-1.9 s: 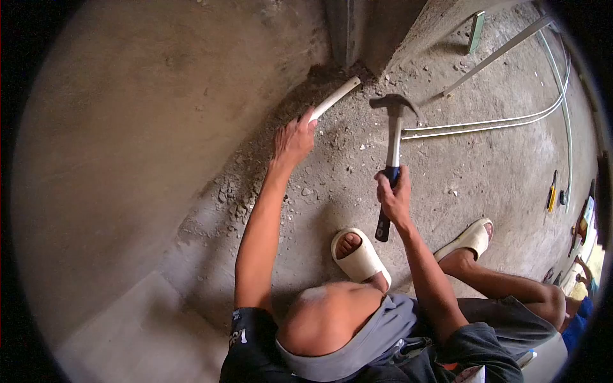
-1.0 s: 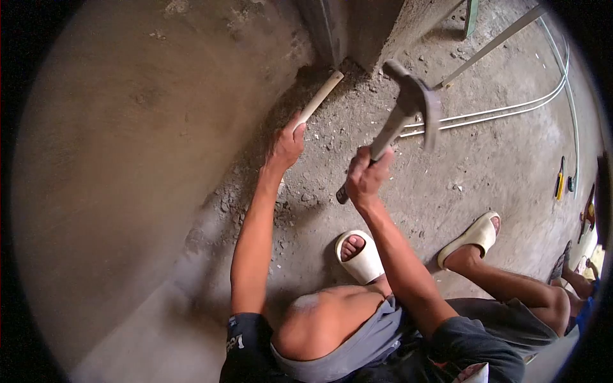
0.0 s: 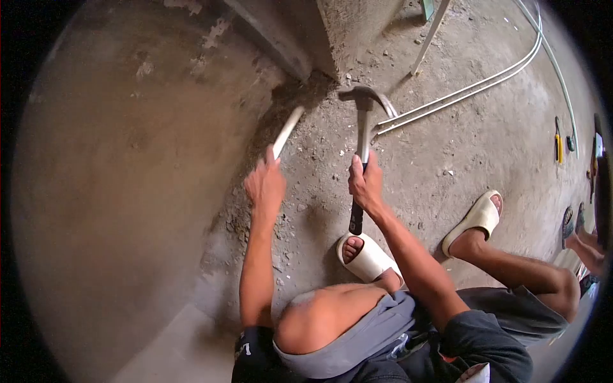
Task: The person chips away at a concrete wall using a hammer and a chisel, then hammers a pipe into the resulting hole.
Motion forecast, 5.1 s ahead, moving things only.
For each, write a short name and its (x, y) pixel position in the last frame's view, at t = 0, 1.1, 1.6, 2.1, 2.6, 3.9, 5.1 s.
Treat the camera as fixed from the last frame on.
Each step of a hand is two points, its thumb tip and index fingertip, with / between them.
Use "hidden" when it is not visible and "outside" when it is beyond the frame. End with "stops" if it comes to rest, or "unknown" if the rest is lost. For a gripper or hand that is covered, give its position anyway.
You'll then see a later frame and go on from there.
claw hammer with blue-black grip: (363, 146) (345, 144) (356, 157) (351, 154) (334, 150) (327, 148) (339, 145)
short white plastic pipe: (284, 137) (297, 116) (280, 137) (279, 138) (281, 126) (280, 121) (277, 120)
left hand: (277, 161)/(269, 145) (283, 139)/(282, 124) (275, 160)/(267, 151) (274, 161)/(265, 157) (274, 148)/(266, 140) (276, 142)/(267, 136) (272, 140)/(267, 139)
right hand: (354, 156)/(357, 158) (339, 154)/(343, 155) (346, 168)/(347, 168) (343, 163)/(346, 163) (327, 154)/(327, 162) (317, 152)/(314, 160) (314, 146)/(307, 151)

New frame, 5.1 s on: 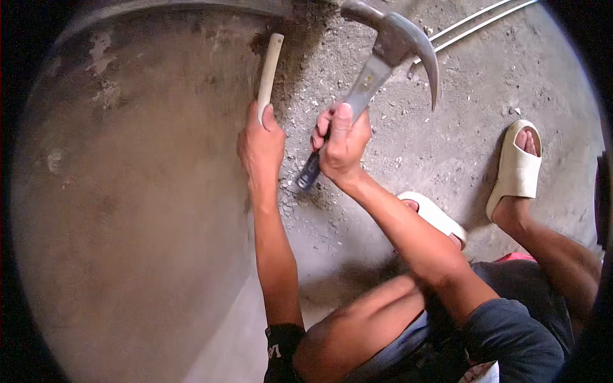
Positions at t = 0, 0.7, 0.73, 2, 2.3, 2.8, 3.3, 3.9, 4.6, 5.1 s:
claw hammer with blue-black grip: (362, 92) (331, 93) (310, 93) (304, 97) (314, 93) (342, 91) (345, 91) (347, 85) (339, 82) (368, 87)
short white plastic pipe: (267, 80) (265, 81) (266, 82) (267, 77) (267, 74) (270, 74) (272, 73) (267, 73) (266, 70) (291, 92)
left hand: (269, 109)/(264, 107) (263, 110)/(259, 108) (266, 109)/(262, 107) (263, 102)/(256, 94) (265, 99)/(259, 93) (272, 100)/(264, 97) (275, 100)/(264, 99) (268, 99)/(264, 99) (268, 96)/(267, 98) (280, 116)/(283, 126)
right hand: (325, 104)/(319, 111) (312, 104)/(315, 112) (308, 105)/(312, 112) (294, 108)/(293, 116) (318, 97)/(315, 105) (334, 95)/(331, 108) (338, 96)/(324, 106) (327, 90)/(322, 108) (328, 90)/(328, 102) (360, 96)/(359, 110)

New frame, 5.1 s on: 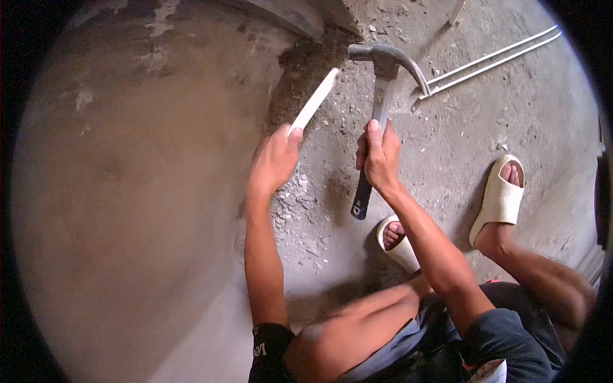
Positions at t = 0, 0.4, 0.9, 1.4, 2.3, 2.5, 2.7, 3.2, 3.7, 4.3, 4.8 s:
claw hammer with blue-black grip: (380, 113) (373, 111) (352, 117) (346, 124) (374, 128) (376, 131) (389, 121) (448, 129) (437, 141) (408, 131) (412, 125)
short white plastic pipe: (310, 107) (309, 109) (292, 100) (298, 98) (303, 93) (295, 112) (361, 151) (412, 171) (405, 182) (375, 171) (317, 149)
left hand: (298, 126)/(295, 138) (298, 129)/(295, 128) (283, 122)/(276, 117) (289, 119)/(283, 116) (292, 120)/(283, 117) (291, 132)/(285, 134) (350, 177)/(348, 175) (337, 71)/(308, 65) (329, 53)/(298, 48) (331, 169)/(338, 158) (313, 178)/(303, 164)
right hand: (373, 120)/(369, 132) (367, 119)/(362, 131) (341, 128)/(344, 138) (330, 133)/(334, 137) (361, 131)/(363, 142) (368, 137)/(371, 148) (358, 143)/(376, 131) (415, 146)/(432, 134) (408, 160)/(424, 150) (378, 147)/(394, 133) (404, 131)/(398, 141)

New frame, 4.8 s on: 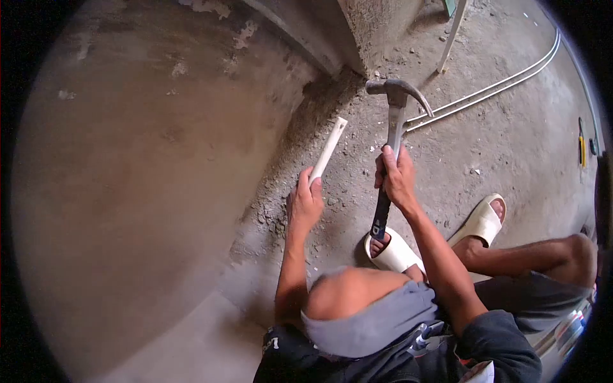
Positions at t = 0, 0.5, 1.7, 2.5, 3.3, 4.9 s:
claw hammer with blue-black grip: (394, 144) (383, 156) (375, 150) (373, 135) (339, 141) (340, 136)
short white plastic pipe: (324, 158) (320, 133) (306, 114) stops
left hand: (318, 179)/(312, 169) (317, 153)/(309, 142) (299, 136)/(292, 125) (294, 137)/(287, 124) stops
right hand: (387, 147)/(383, 155) (380, 155)/(376, 165) (369, 151)/(355, 154) (367, 139)/(358, 145) (344, 146)/(343, 150) (348, 139)/(345, 146)

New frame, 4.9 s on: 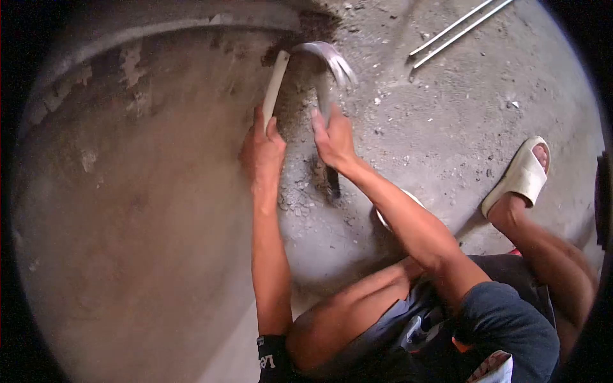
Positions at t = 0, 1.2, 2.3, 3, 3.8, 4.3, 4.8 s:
claw hammer with blue-black grip: (325, 107) (329, 111) (366, 116) (376, 107) (353, 100) (349, 108) (371, 99)
short white plastic pipe: (272, 91) (271, 94) (271, 96) (287, 101) (276, 86) (277, 82) (273, 88)
left hand: (273, 123)/(261, 108) (270, 121)/(260, 106) (272, 119)/(262, 107) (284, 125)/(274, 114) (277, 113)/(264, 103) stops
right hand: (337, 109)/(336, 116) (334, 111)/(328, 128) (368, 89)/(355, 113) (373, 97)/(365, 119) (348, 99)/(347, 115) (337, 110)/(337, 125) (356, 103)/(346, 119)

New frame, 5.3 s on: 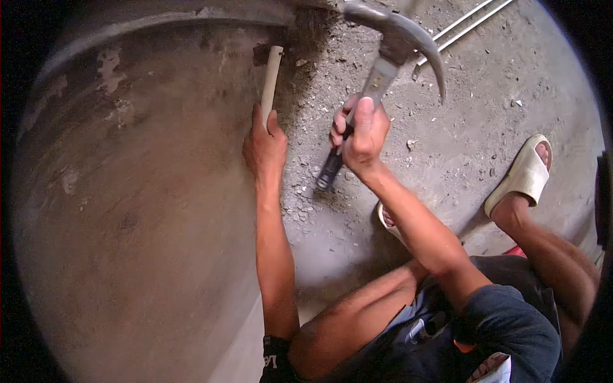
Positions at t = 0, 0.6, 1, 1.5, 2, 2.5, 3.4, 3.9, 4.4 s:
claw hammer with blue-black grip: (372, 93) (368, 87) (369, 96) (361, 108) (346, 101) (319, 101) (350, 93) (370, 92) (365, 88)
short white plastic pipe: (269, 87) (282, 85) (270, 80) (272, 80) (270, 79) (268, 80) (281, 87) (267, 87) (268, 89)
left hand: (273, 114)/(260, 104) (285, 116)/(272, 103) (274, 106)/(261, 95) (273, 107)/(257, 94) (272, 104)/(257, 94) (270, 106)/(255, 98) (284, 111)/(284, 107) (271, 116)/(254, 106) (272, 114)/(261, 101)
right hand: (366, 98)/(347, 113) (365, 85)/(355, 104) (351, 104)/(335, 118) (326, 114)/(323, 125) (342, 104)/(337, 120) (326, 106)/(323, 119) (351, 92)/(342, 107) (364, 101)/(341, 113) (364, 94)/(346, 112)

